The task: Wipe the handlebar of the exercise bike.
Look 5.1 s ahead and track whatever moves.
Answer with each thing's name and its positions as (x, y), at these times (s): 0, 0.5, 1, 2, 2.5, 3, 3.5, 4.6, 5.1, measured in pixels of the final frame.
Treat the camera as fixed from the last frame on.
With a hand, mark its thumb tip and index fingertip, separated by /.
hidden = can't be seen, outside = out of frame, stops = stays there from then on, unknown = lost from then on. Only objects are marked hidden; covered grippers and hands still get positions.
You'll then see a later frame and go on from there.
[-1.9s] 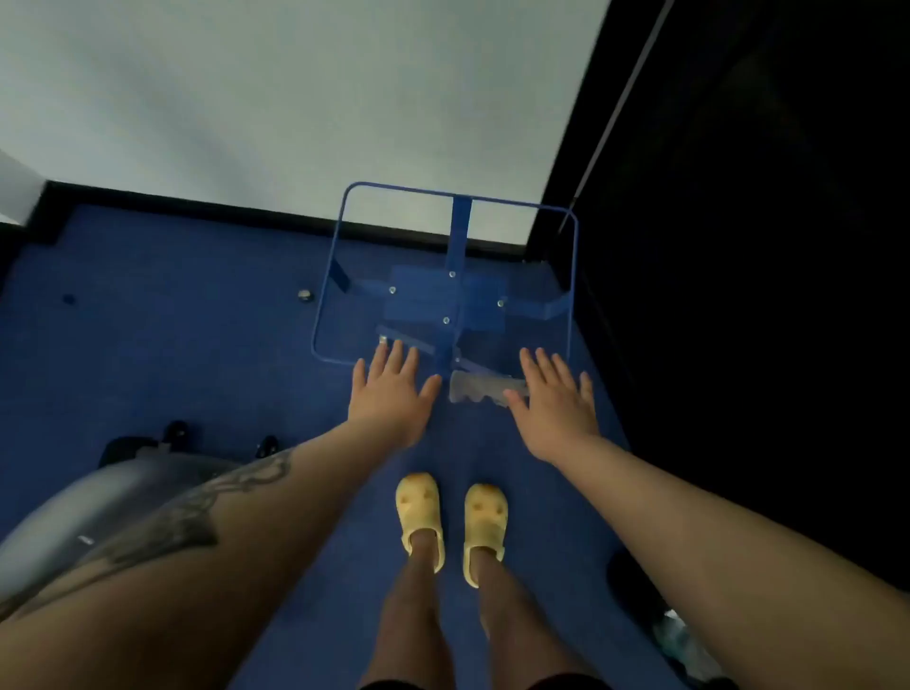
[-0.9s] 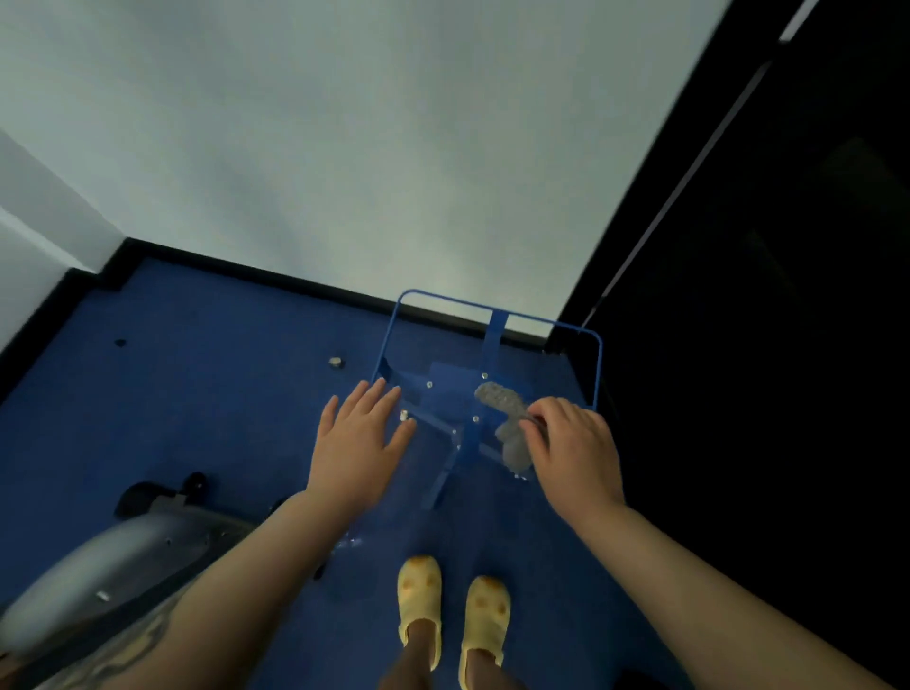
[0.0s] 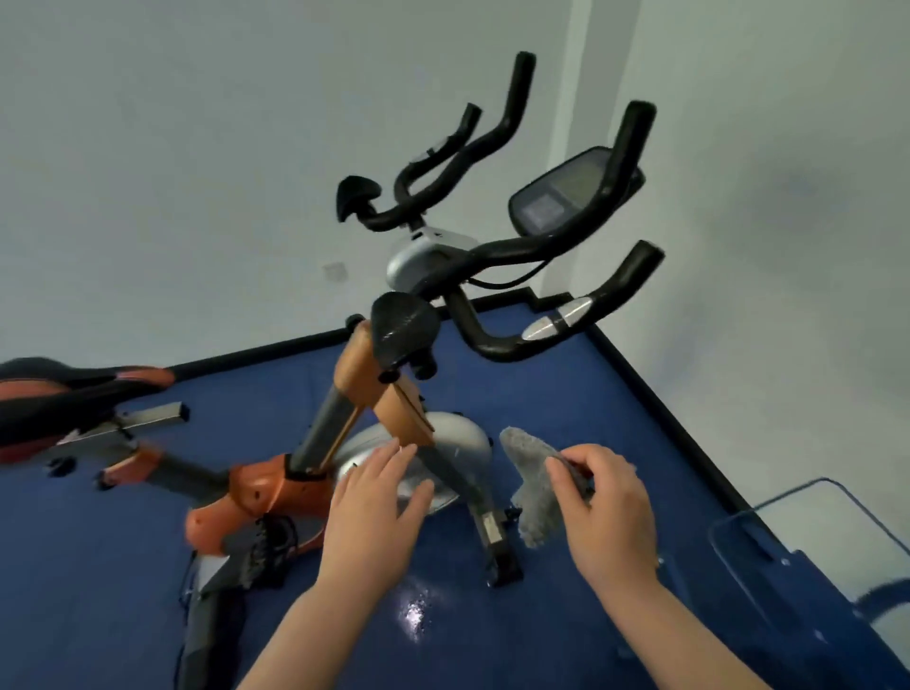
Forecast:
small gray towel: (539, 482) (408, 440) (432, 323) (408, 316) (410, 317) (399, 315) (419, 332) (344, 375) (344, 386)
left hand: (430, 478)/(416, 437) (281, 420)/(296, 376) (348, 325)/(352, 289) (354, 321)/(366, 285) (344, 321)/(363, 298) (332, 310)/(361, 301) (326, 316)/(360, 311) (332, 316)/(363, 305) (332, 316)/(361, 302)
right hand: (553, 463)/(559, 466) (432, 413)/(431, 422) (445, 288)/(446, 298) (393, 316)/(401, 315) (370, 334)/(374, 329) (360, 346)/(360, 343) (374, 382)/(366, 379) (382, 357)/(392, 365) (370, 371)/(389, 365)

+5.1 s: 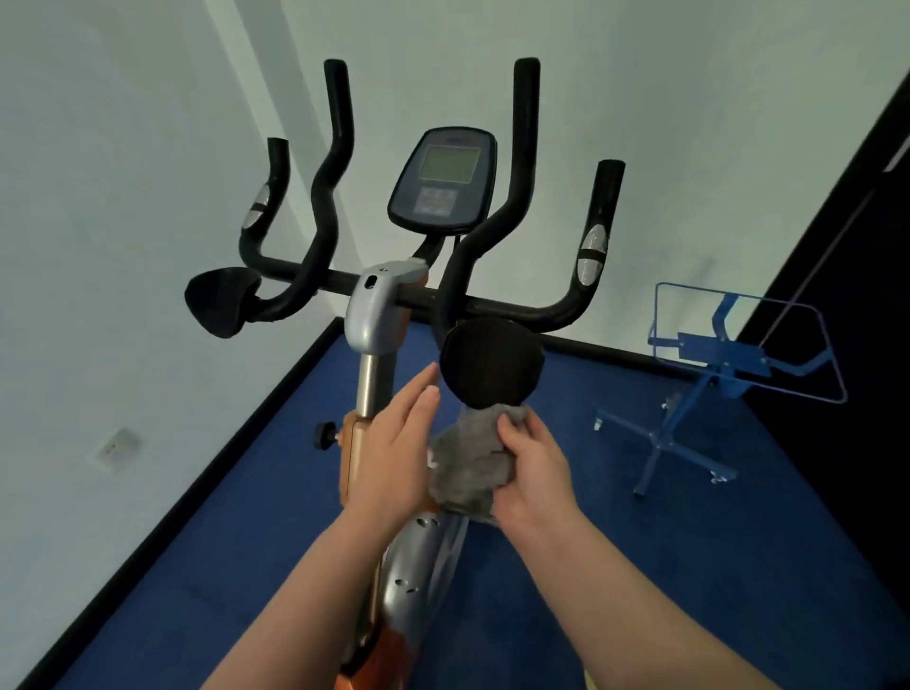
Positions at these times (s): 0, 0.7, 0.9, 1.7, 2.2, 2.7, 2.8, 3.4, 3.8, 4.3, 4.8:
small gray towel: (473, 460) (487, 457) (508, 436) (544, 301) (521, 306) (492, 304) (483, 299) (548, 309) (558, 314) (604, 251) (597, 241)
left hand: (436, 395)/(440, 360) (439, 384)/(442, 356) (440, 384)/(442, 354) (495, 321)/(477, 297) (483, 325)/(480, 307) (472, 326)/(478, 312) (473, 325)/(479, 312) (477, 326)/(483, 313) (479, 326)/(484, 315) (488, 323)/(488, 312) (505, 294)/(511, 289)
right hand: (495, 419)/(494, 402) (504, 404)/(531, 391) (515, 393)/(540, 382) (557, 328)/(541, 311) (516, 319)/(495, 309) (488, 317)/(477, 304) (474, 309)/(482, 311) (541, 313)/(527, 299) (545, 320)/(537, 302) (600, 245)/(576, 236) (583, 252)/(587, 235)

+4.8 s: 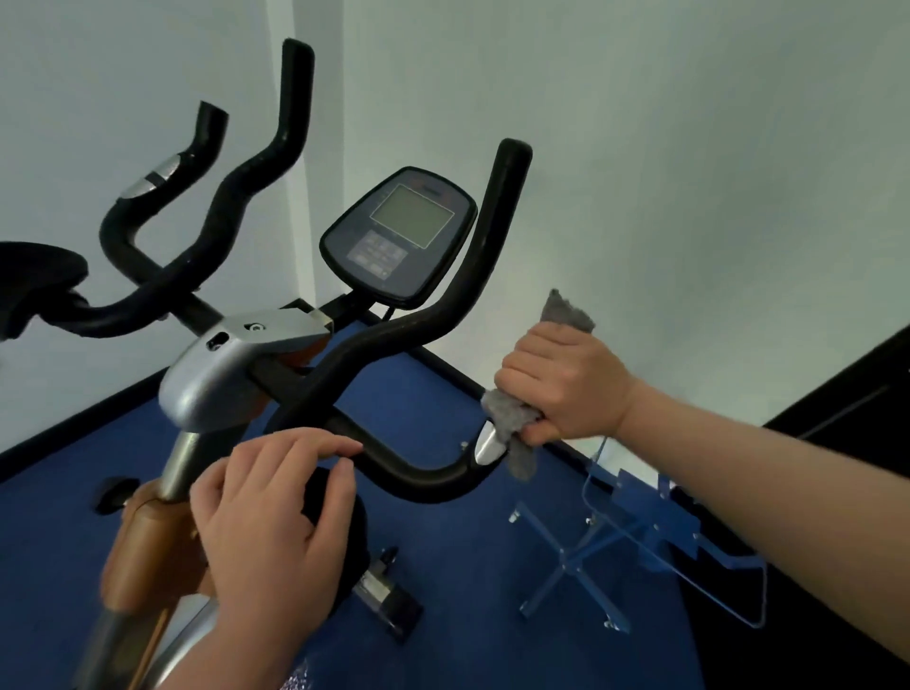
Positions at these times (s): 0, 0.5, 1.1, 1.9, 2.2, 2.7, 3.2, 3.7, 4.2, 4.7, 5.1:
small gray towel: (526, 398) (528, 338) (520, 426) (409, 477) (363, 431) (456, 419) (548, 352) (540, 351) (503, 400) (457, 458) (447, 562)
left hand: (342, 460)/(360, 451) (340, 457)/(354, 446) (322, 456)/(345, 447) (315, 460)/(336, 451) (300, 458)/(334, 452) (364, 438)/(395, 431) (377, 431)/(411, 422) (369, 429)/(403, 423) (352, 461)/(372, 447) (288, 519)/(334, 464) (293, 507)/(332, 459)
right hand: (502, 408)/(520, 383) (558, 299)/(543, 311) (513, 434)/(465, 416) (383, 503)/(427, 473) (343, 448)/(386, 443) (449, 393)/(470, 406) (546, 312)/(539, 294) (541, 310)/(557, 314) (511, 372)/(523, 384) (449, 438)/(475, 455) (467, 477)/(474, 488)

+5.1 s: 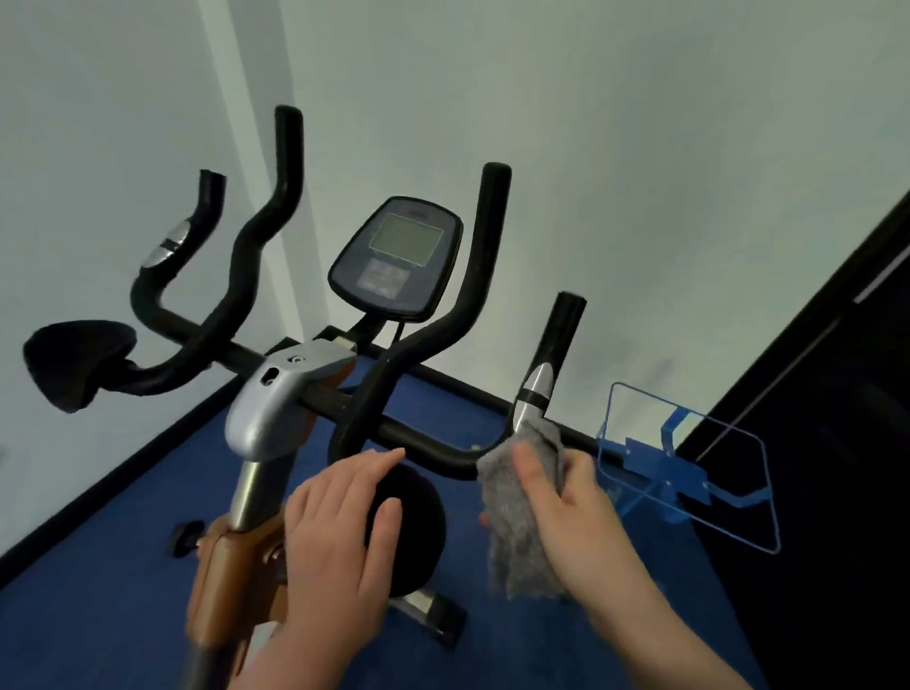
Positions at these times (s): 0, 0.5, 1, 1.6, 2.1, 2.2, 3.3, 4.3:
small gray towel: (519, 509) (445, 451) (452, 403) (362, 408) (372, 390) (370, 388) (443, 314) (494, 273)
left hand: (385, 491)/(403, 450) (391, 488)/(410, 451) (386, 493)/(402, 457) (373, 475)/(387, 456) (352, 464)/(352, 474) (352, 461)/(352, 475) (363, 414)/(367, 422) (390, 389)/(377, 362)
right hand: (524, 437)/(524, 450) (443, 458)/(450, 442) (410, 378)/(408, 376) (384, 383)/(342, 409) (375, 394)/(347, 401) (364, 403)/(348, 394) (420, 326)/(414, 325) (490, 290)/(478, 287)

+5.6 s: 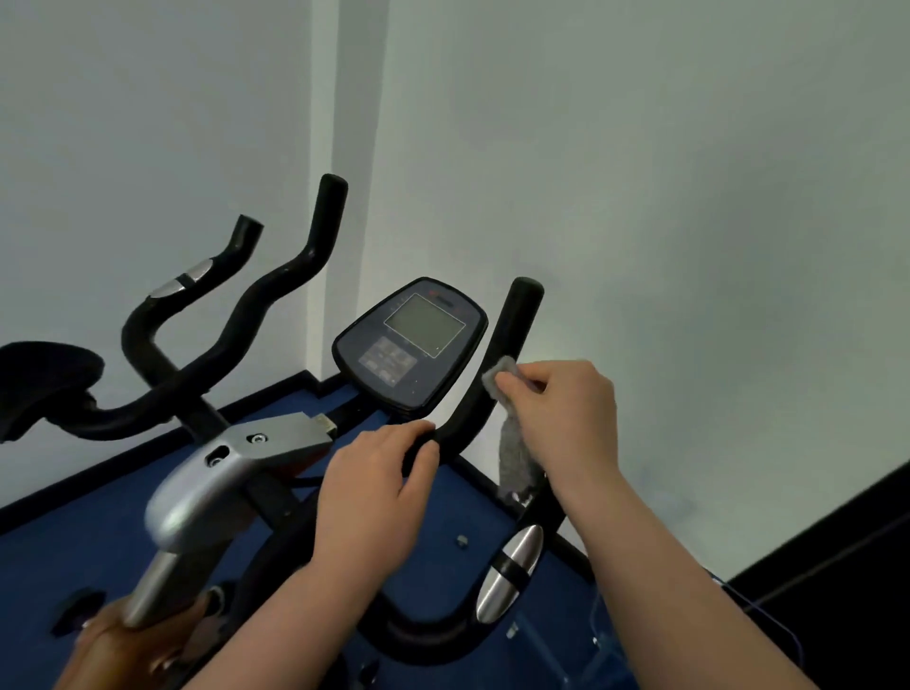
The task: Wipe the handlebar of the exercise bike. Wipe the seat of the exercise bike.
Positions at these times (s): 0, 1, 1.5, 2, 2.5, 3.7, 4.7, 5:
small gray towel: (515, 427) (479, 404) (361, 489) (290, 525) (312, 539) (323, 492) (365, 635) outside
left hand: (432, 440)/(435, 418) (396, 446)/(408, 437) (293, 527)/(313, 489) (222, 569)/(254, 538) (195, 575)/(236, 550) (225, 587)/(250, 567) outside unknown
right hand: (509, 361)/(511, 390) (465, 370)/(455, 375) (334, 475)/(325, 463) (271, 534)/(257, 513) (249, 546)/(231, 529) (273, 499)/(268, 502) (340, 678)/(326, 620) outside

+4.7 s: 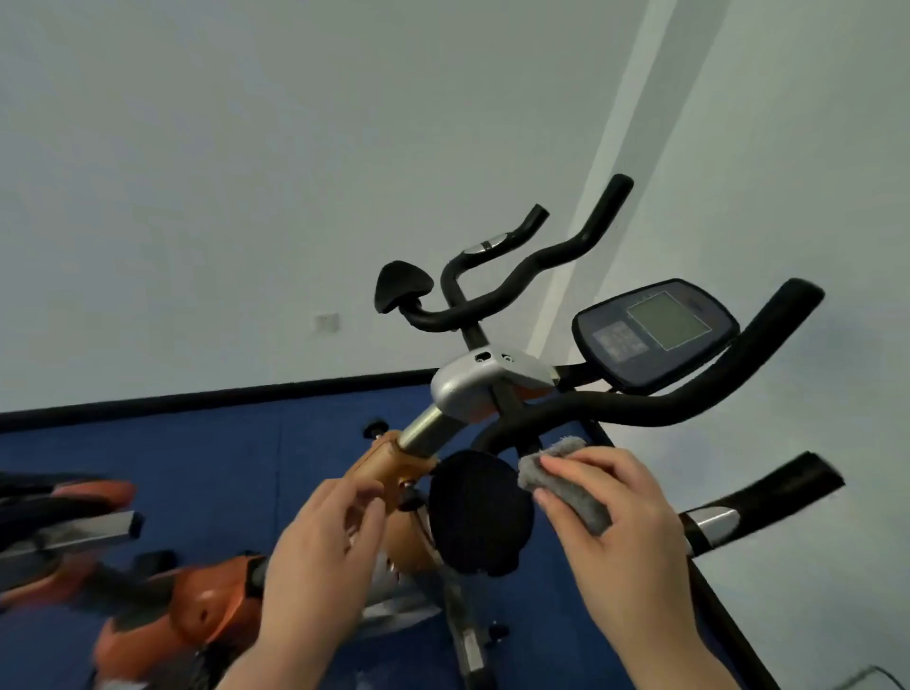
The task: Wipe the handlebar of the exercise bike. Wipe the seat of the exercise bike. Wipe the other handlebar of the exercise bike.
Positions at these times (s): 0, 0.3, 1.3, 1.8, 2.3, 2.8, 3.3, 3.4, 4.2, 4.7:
small gray towel: (563, 484) (440, 622) outside outside outside outside (92, 201) (116, 202) (299, 265) (386, 261)
left hand: (384, 504)/(391, 498) outside unknown
right hand: (538, 500)/(541, 459) (418, 659)/(415, 604) outside outside outside outside (94, 201)/(98, 194) (117, 203)/(122, 196) (301, 263)/(312, 258) (384, 264)/(392, 254)

